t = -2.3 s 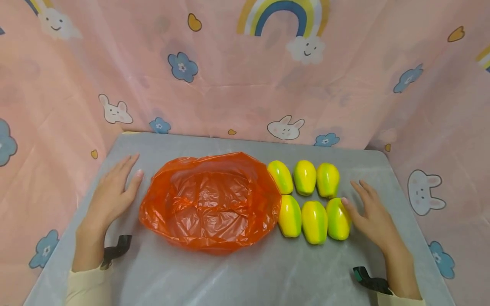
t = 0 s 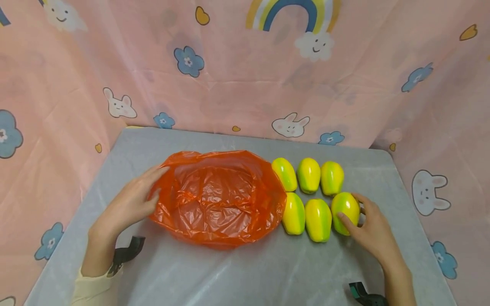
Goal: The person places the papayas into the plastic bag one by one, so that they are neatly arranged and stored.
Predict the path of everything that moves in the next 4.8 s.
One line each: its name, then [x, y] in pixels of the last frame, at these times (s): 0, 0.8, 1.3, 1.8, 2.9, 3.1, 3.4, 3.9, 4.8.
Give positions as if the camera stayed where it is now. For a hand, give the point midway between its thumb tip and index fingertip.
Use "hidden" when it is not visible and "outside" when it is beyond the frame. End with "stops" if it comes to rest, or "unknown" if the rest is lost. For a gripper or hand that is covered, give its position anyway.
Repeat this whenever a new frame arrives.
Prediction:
yellow-green papaya: [345, 213] [345, 204] [330, 196] [314, 186] [266, 175] [258, 175] [244, 175] [225, 176] [206, 186]
right hand: [350, 203] [351, 194] [337, 187] [321, 178] [270, 167] [262, 168] [247, 167] [228, 167] [206, 178]

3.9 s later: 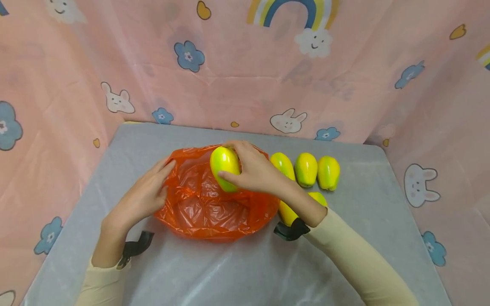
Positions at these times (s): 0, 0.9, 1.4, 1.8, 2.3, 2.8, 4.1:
yellow-green papaya: [225, 169] [206, 180] [198, 174] stops
right hand: [229, 161] [206, 172] [200, 163] [200, 162] [201, 165] [201, 164] [220, 167]

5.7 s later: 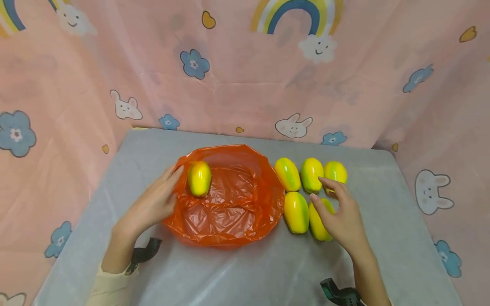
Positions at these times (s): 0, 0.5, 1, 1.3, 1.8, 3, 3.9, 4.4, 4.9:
yellow-green papaya: [321, 219] [321, 219] [321, 219] [322, 219] [323, 219] [317, 202] [281, 183] [265, 173] [245, 170]
right hand: [322, 188] [329, 198] [327, 203] [327, 206] [328, 207] [329, 190] [293, 172] [277, 162] [255, 160]

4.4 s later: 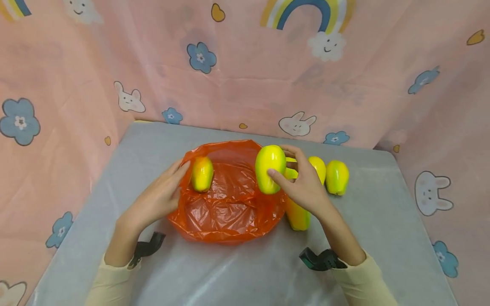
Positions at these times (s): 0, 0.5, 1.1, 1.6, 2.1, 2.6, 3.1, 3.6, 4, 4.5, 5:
yellow-green papaya: [270, 169] [250, 166] [237, 165] [223, 167] [219, 172] [223, 173] stops
right hand: [282, 159] [259, 157] [243, 156] [229, 158] [224, 164] [231, 163] [231, 162] [233, 161] [236, 161] [236, 164] [246, 167]

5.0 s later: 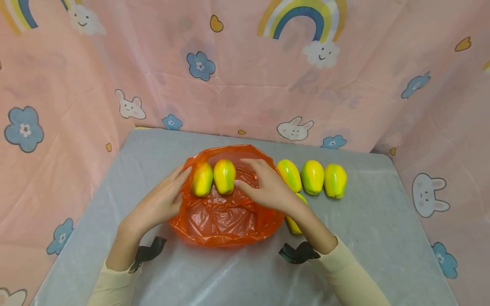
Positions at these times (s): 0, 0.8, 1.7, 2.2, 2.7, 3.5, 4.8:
right hand: [245, 171] [279, 176] [300, 186] [304, 195] [302, 201] [303, 203] [311, 198]

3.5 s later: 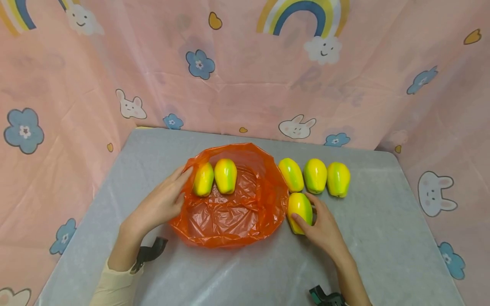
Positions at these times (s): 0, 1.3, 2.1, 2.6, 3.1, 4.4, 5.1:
yellow-green papaya: [299, 213] [306, 209] [307, 200] [304, 192] [297, 183] [252, 165] [232, 172]
right hand: [305, 203] [313, 198] [313, 189] [312, 182] [305, 175] [262, 157] [242, 163]

